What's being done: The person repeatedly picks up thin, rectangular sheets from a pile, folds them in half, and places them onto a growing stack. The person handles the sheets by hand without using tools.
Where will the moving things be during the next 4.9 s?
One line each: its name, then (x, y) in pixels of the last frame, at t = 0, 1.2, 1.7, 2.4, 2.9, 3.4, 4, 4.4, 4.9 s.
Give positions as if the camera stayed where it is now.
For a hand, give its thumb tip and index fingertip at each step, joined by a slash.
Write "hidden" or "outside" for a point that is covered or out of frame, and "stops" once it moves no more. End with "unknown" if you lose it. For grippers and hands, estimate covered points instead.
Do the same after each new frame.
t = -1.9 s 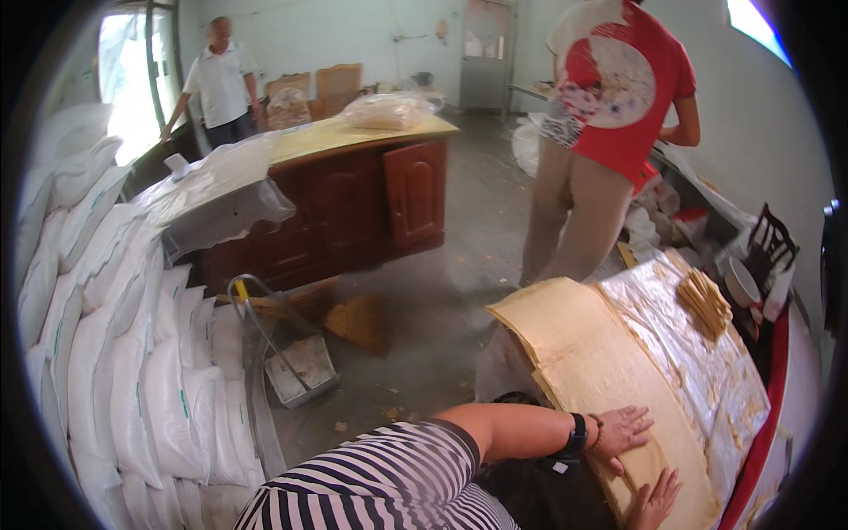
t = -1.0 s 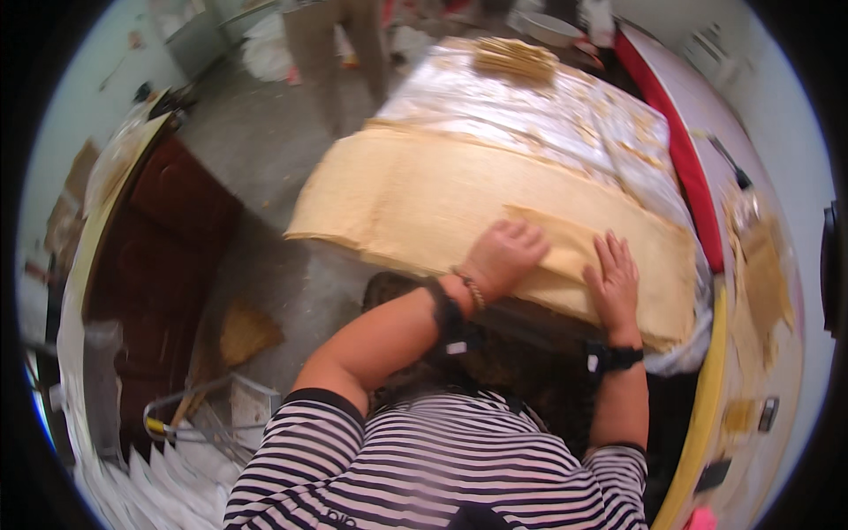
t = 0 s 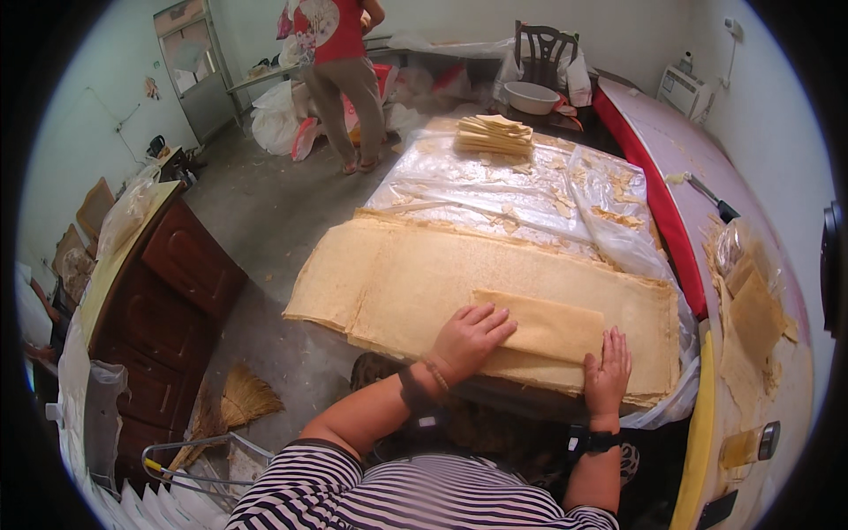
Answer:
folded tan sheet: (541, 326) (542, 325) (536, 327) (533, 324) (542, 296) (515, 207) (475, 194) stops
ragged tan sheet piece: (749, 351) (749, 351) (749, 351) (749, 351) (749, 351) (737, 347) (713, 320) (547, 325) (546, 319)
left hand: (496, 337)/(512, 323) (496, 337)/(511, 323) (489, 332)/(508, 322) (477, 325)/(499, 316) (506, 323)/(511, 308) (498, 219)/(495, 219) (492, 202)/(485, 194) (489, 326)/(490, 334) (513, 359)/(519, 377)
right hand: (587, 356)/(607, 333) (587, 355)/(607, 332) (586, 356)/(606, 332) (613, 380)/(627, 362) (706, 368)/(726, 359) (723, 362)/(726, 364) (722, 361)/(724, 343) (550, 381)/(534, 373) (624, 359)/(611, 344)

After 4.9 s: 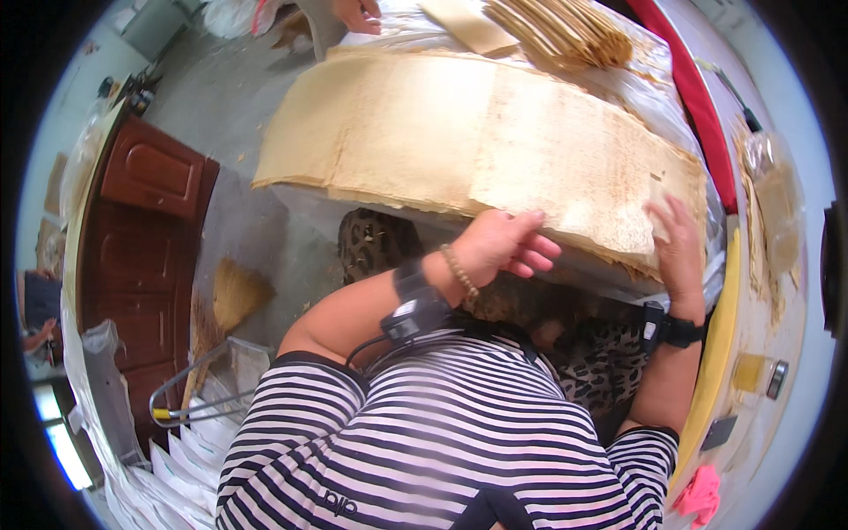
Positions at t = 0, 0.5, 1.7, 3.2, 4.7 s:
ragged tan sheet piece: (576, 166) (577, 170) (677, 213) stops
long thin tan sheet: (437, 130) (437, 130) (414, 120) (403, 123) (441, 108)
left hand: (539, 210)/(544, 234) (379, 197)/(390, 192) (337, 205)/(345, 188) (355, 204)/(364, 172) (392, 137)/(395, 130)
right hand: (659, 231)/(646, 210) (554, 205)/(551, 182) (402, 185)/(395, 172) (383, 143)/(391, 142) (408, 77)/(421, 97)

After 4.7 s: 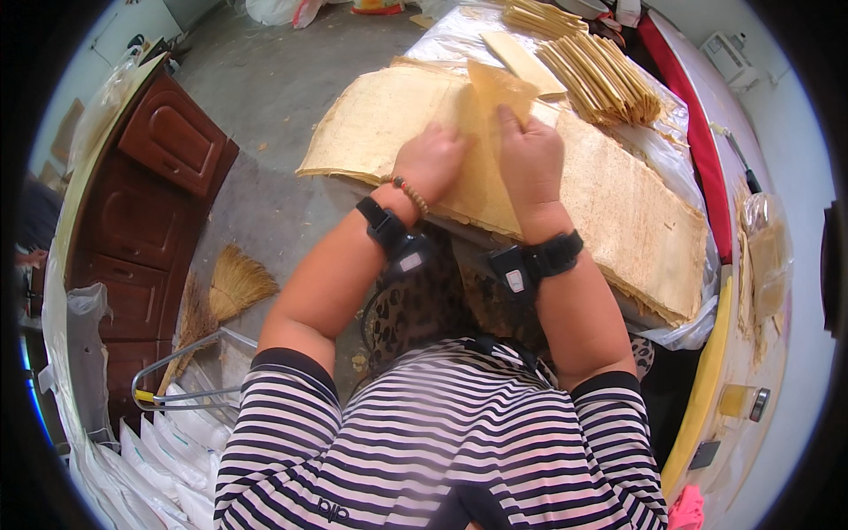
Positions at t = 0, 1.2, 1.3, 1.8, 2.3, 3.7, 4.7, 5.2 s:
ragged tan sheet piece: (633, 219) (633, 219) (633, 219) (633, 219) (633, 219) hidden hidden (639, 250)
long thin tan sheet: (501, 139) (613, 206) (612, 206) (605, 200) (610, 206) (759, 269) (804, 295) (581, 196)
left hand: (454, 156)/(456, 150) (587, 228)/(594, 195) (583, 231)/(592, 198) (586, 228)/(594, 196) (573, 185)/(563, 169) (592, 182)/(588, 172) (593, 183)/(592, 175) (533, 168)/(525, 165)
right hand: (496, 107)/(498, 126) (652, 250)/(643, 240) (645, 253)/(640, 242) (644, 242)/(661, 221) (629, 254)/(638, 236) (808, 285)/(801, 288) (815, 293)/(816, 286) (573, 235)/(576, 216)

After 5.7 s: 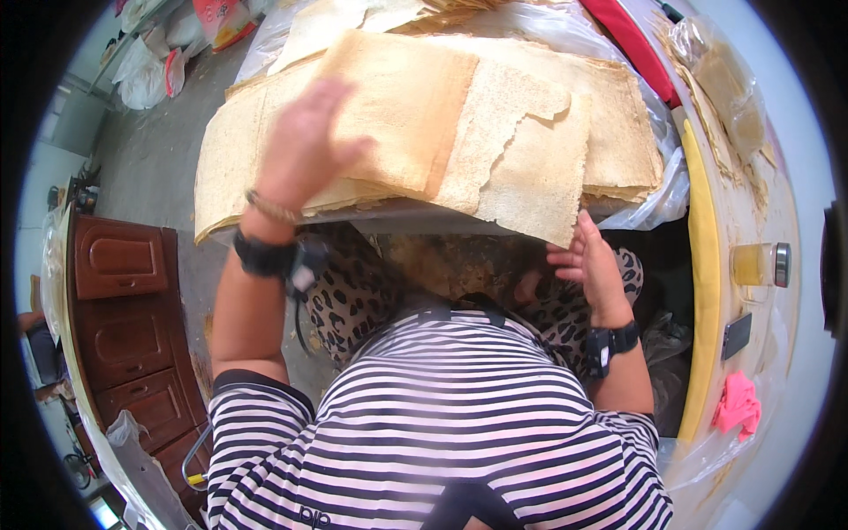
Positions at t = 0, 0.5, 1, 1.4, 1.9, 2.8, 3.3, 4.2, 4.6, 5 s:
ragged tan sheet piece: (519, 152) (504, 191) hidden hidden hidden hidden hidden hidden hidden hidden
long thin tan sheet: (398, 117) (378, 114) (377, 117) (371, 117) (365, 117) (372, 144) (387, 140) (397, 167) (384, 162) (399, 137)
left hand: (359, 142)/(349, 83) (424, 201)/(439, 176) (352, 146)/(363, 135) (354, 149)/(360, 137) (332, 164)/(277, 130) (322, 217)/(340, 194) (327, 186)/(333, 174) (345, 211)/(361, 198) (331, 181)/(337, 166) (337, 147)/(339, 140)
right hand: (575, 214)/(550, 232) (498, 287)/(478, 245) (410, 144)/(403, 103) (394, 132)/(395, 99) (390, 126)/(387, 92) (495, 168)/(473, 151) (483, 124)/(476, 120) (490, 59)/(415, 90) (389, 104)/(377, 150) (488, 111)/(486, 128)

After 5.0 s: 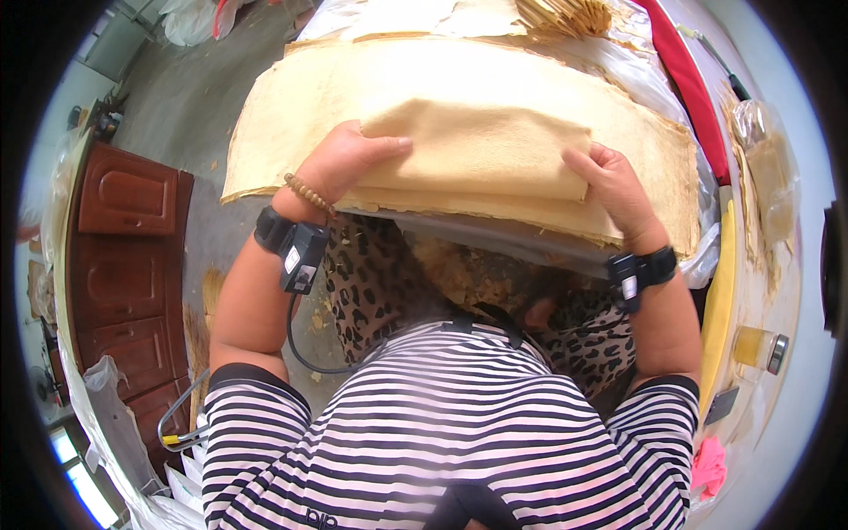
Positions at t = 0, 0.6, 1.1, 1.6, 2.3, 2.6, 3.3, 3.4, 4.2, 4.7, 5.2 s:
long thin tan sheet: (477, 150) (471, 148) (462, 156) (472, 151) outside outside stops
long thin tan sheet: (490, 77) (490, 77) (490, 77) (490, 77) (490, 77) (490, 77) (584, 168) (578, 150) (559, 144) (536, 141) (480, 130)
left hand: (411, 141)/(408, 132) (391, 127)/(386, 121) (456, 175)/(435, 116) (428, 197)/(433, 139) outside (627, 159)/(634, 136) (659, 225)/(647, 221) (665, 227)/(651, 221) (662, 222)/(650, 219) (662, 257)/(660, 239) (278, 188)/(287, 189)
right hand: (568, 148)/(557, 162) (532, 134)/(548, 114) (464, 180)/(472, 130) (529, 190)/(525, 142) (685, 239)/(684, 228) (685, 272)/(679, 261) (684, 249)/(678, 234) (681, 243)/(674, 230) (670, 220)/(663, 209) (675, 229)/(660, 225) (601, 198)/(605, 178)

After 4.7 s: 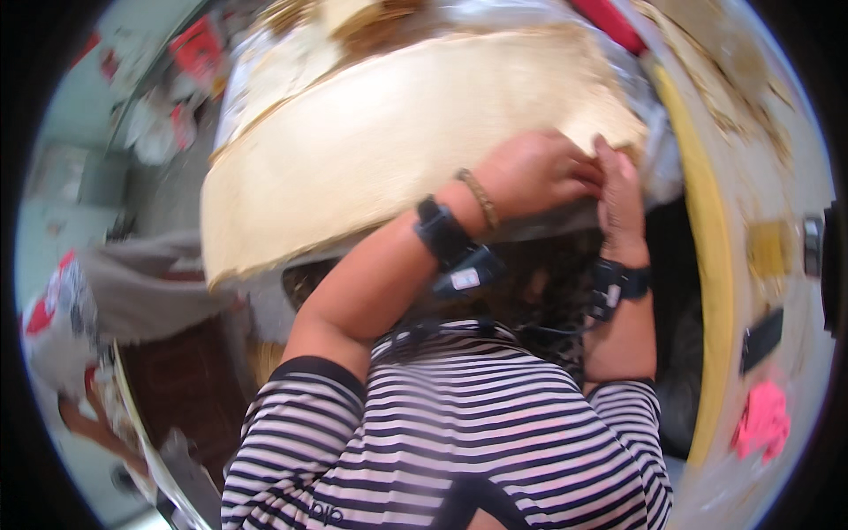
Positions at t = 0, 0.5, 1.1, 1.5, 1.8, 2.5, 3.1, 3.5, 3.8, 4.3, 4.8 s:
long thin tan sheet: (417, 132) (369, 150) (369, 150) (410, 132) (397, 134) (369, 144) (371, 135) (374, 132) (381, 130) (380, 129) (401, 109)
left hand: (578, 185)/(572, 164) (233, 271)/(243, 268) (248, 256)/(264, 261) (255, 260)/(265, 266) (256, 252)/(266, 257) (248, 257)/(267, 255) (254, 255)/(269, 254) (254, 251)/(268, 256) (254, 237)/(267, 248) (260, 232)/(252, 230) (265, 194)/(267, 196)
right hand: (601, 141)/(587, 145) (438, 165)/(437, 143) (283, 248)/(271, 230) (269, 269)/(269, 255) (258, 260)/(265, 254) (263, 255)/(258, 243) (249, 259)/(257, 249) (250, 216)/(256, 217) (248, 197)/(252, 200) (247, 241)/(260, 215) (229, 170)/(248, 168)

